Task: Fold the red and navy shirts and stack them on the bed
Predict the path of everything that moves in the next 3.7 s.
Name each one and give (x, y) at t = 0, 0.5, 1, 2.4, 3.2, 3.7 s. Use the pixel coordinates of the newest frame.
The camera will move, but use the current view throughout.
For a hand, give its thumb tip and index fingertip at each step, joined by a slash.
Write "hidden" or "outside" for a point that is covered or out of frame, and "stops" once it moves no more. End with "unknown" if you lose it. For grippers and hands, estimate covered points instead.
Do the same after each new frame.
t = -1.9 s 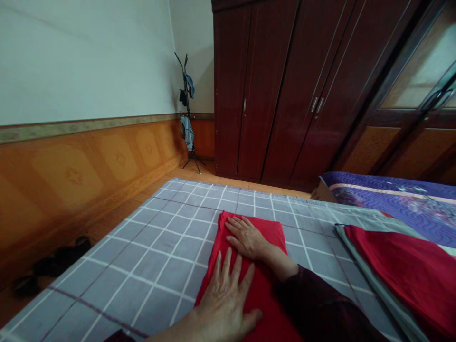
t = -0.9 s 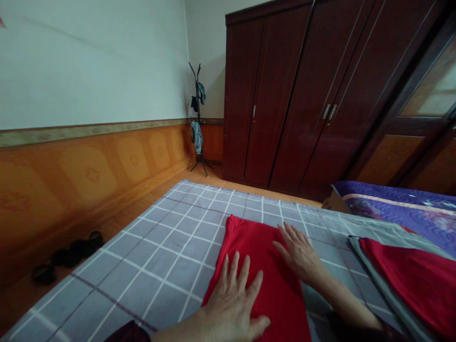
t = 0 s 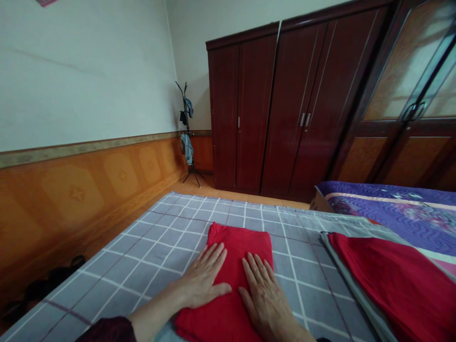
left hand: (232, 286)/(226, 251) (231, 258)/(225, 236) (237, 258)/(236, 236) (205, 304)/(220, 268) (237, 289)/(235, 257) outside/(311, 335)
right hand: (243, 289)/(241, 261) (244, 288)/(242, 261) (244, 283)/(240, 257) (254, 331)/(241, 300) (261, 245)/(264, 234) (270, 215)/(264, 225)

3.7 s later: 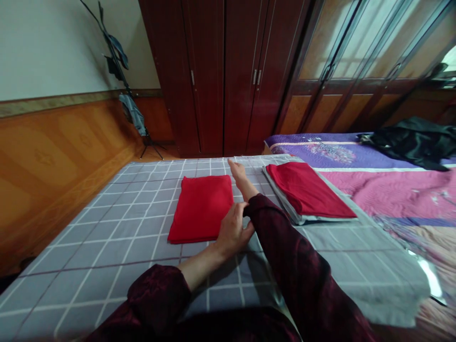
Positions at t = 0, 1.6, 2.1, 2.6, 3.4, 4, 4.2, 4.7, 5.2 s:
red shirt: (203, 207) (203, 207) (203, 207) (212, 200) (313, 187) (310, 191) stops

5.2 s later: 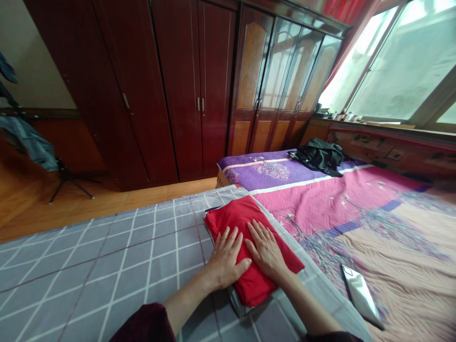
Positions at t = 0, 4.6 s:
left hand: (252, 268)/(244, 236) outside
right hand: (247, 241)/(247, 225) outside

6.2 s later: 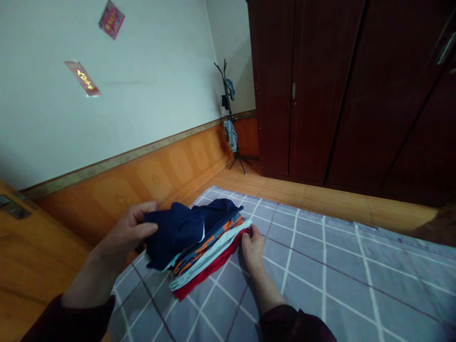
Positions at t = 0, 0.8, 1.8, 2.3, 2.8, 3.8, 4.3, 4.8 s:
navy shirt: (187, 226) (184, 276) (195, 252) (191, 265) (184, 286) (221, 274) stops
orange and gray striped shirt: (207, 245) (207, 245) (207, 245) (207, 245) (207, 245) (207, 245) (200, 212) (204, 206)
left hand: (159, 228)/(153, 227) (194, 231)/(194, 219) (223, 208)/(225, 205) unknown

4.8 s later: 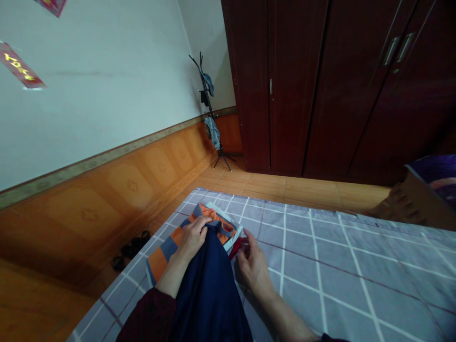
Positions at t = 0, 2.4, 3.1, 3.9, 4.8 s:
navy shirt: (210, 290) (194, 300) (205, 294) (203, 294) hidden
orange and gray striped shirt: (175, 241) hidden (236, 278) (231, 269) hidden
light blue shirt: (232, 237) (232, 237) (232, 237) (186, 239) hidden
left hand: (203, 226)/(212, 222) (210, 219)/(220, 218) (224, 231)/(234, 225) (217, 232)/(225, 228) unknown
right hand: (241, 251)/(241, 230) (241, 248)/(241, 230) (236, 244)/(234, 237) (241, 240)/(240, 245) (240, 256)/(233, 240)

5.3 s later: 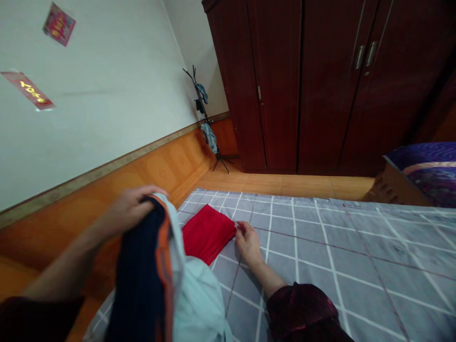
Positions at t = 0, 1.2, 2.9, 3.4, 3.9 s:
navy shirt: hidden (205, 269) hidden hidden (168, 271)
orange and gray striped shirt: hidden (223, 271) hidden hidden (186, 259)
light blue shirt: hidden (227, 298) hidden hidden (196, 263)
red shirt: (207, 234) (207, 234) hidden hidden (222, 269)
right hand: (240, 231)/(236, 223) (238, 232)/(234, 224) (232, 235)/(232, 220) (232, 240)/(226, 227) (232, 237)/(226, 229)

